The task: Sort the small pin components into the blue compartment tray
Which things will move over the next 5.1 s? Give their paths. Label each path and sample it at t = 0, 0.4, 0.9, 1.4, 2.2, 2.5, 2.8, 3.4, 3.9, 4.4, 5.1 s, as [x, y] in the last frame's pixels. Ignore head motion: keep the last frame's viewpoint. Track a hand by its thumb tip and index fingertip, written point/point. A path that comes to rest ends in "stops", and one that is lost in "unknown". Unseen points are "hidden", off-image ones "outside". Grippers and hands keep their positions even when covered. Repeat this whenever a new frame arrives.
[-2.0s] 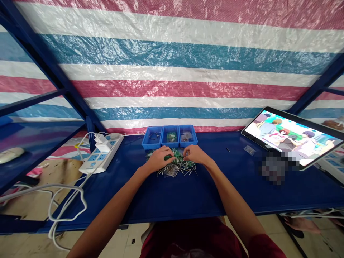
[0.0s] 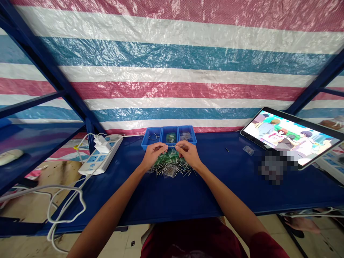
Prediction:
left hand: [168, 146]/[167, 151] [170, 148]/[169, 148] [168, 146]/[167, 151] [167, 145]/[164, 154] [166, 145]/[158, 157] [168, 146]/[170, 148] [171, 149]/[171, 151] [168, 147]/[167, 154] [170, 148]/[172, 148] [168, 148]/[172, 146] [169, 148]/[170, 144]
right hand: [176, 147]/[177, 147] [176, 147]/[177, 149] [175, 148]/[174, 145] [173, 151]/[172, 149] [176, 146]/[177, 155] [178, 144]/[179, 153] [177, 145]/[177, 153] [175, 148]/[173, 150] [175, 148]/[174, 150] [179, 145]/[176, 145] [175, 148]/[174, 152]

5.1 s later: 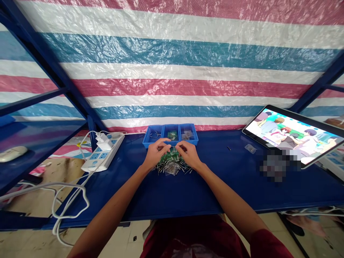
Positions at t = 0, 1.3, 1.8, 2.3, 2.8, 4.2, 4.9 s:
left hand: [170, 146]/[171, 142] [170, 147]/[171, 146] [170, 146]/[172, 144] [171, 146]/[169, 146] [170, 145]/[170, 141] [171, 151]/[173, 152] [169, 147]/[172, 147]
right hand: [176, 146]/[175, 150] [179, 143]/[176, 145] [178, 144]/[175, 145] [175, 147]/[174, 144] [178, 143]/[179, 147] [180, 145]/[178, 147] [174, 148]/[173, 143]

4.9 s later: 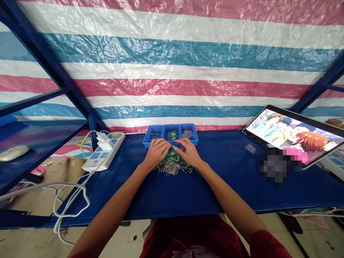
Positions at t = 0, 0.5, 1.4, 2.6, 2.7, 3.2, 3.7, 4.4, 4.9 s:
left hand: [170, 147]/[172, 147] [172, 146]/[171, 146] [173, 148]/[171, 145] [172, 145]/[172, 142] [171, 143]/[173, 145] [172, 147]/[171, 147] [173, 147]/[169, 150] stops
right hand: [175, 148]/[173, 143] [175, 146]/[180, 152] [175, 148]/[177, 152] [178, 147]/[174, 147] [179, 146]/[175, 147] [176, 146]/[175, 143] [176, 146]/[177, 150] [176, 146]/[179, 151] [180, 144]/[176, 145]

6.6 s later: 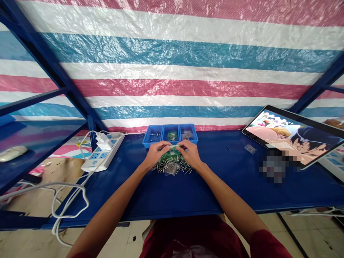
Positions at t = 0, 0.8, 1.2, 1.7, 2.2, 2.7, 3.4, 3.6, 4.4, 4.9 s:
left hand: [171, 146]/[172, 147] [171, 146]/[173, 148] [172, 148]/[171, 149] [171, 147]/[168, 146] [168, 142]/[171, 142] [172, 146]/[169, 138] [172, 147]/[175, 147] [173, 150]/[174, 146] [172, 148]/[173, 150] [172, 147]/[171, 141]
right hand: [177, 147]/[176, 147] [177, 146]/[175, 146] [176, 146]/[174, 147] [177, 146]/[175, 148] [177, 147]/[174, 146] [179, 144]/[175, 144] [178, 146]/[177, 147] [179, 145]/[178, 147] [179, 145]/[177, 146] [178, 146]/[175, 138]

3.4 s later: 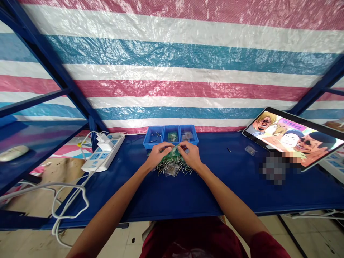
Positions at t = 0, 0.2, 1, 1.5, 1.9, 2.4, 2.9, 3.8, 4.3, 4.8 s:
left hand: [173, 147]/[175, 148] [174, 151]/[175, 147] [172, 148]/[174, 150] [172, 148]/[172, 142] [171, 146]/[173, 141] [171, 146]/[170, 149] [168, 143]/[168, 146] [170, 149]/[171, 149] [174, 155]/[175, 154] [172, 152]/[174, 151]
right hand: [179, 147]/[177, 148] [179, 146]/[178, 148] [180, 146]/[177, 147] [178, 147]/[176, 139] [180, 147]/[176, 146] [179, 146]/[178, 149] [175, 148]/[176, 150] [181, 149]/[180, 150] stops

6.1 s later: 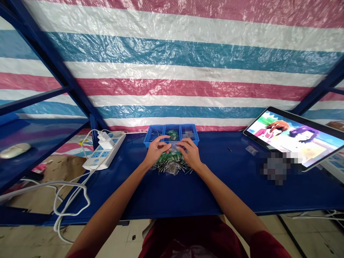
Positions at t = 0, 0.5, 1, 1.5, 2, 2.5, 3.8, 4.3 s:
left hand: [171, 145]/[171, 139] [173, 148]/[174, 148] [171, 143]/[171, 149] [170, 142]/[170, 140] [172, 146]/[173, 146] [172, 147]/[173, 144] [172, 145]/[171, 148] [172, 145]/[172, 144]

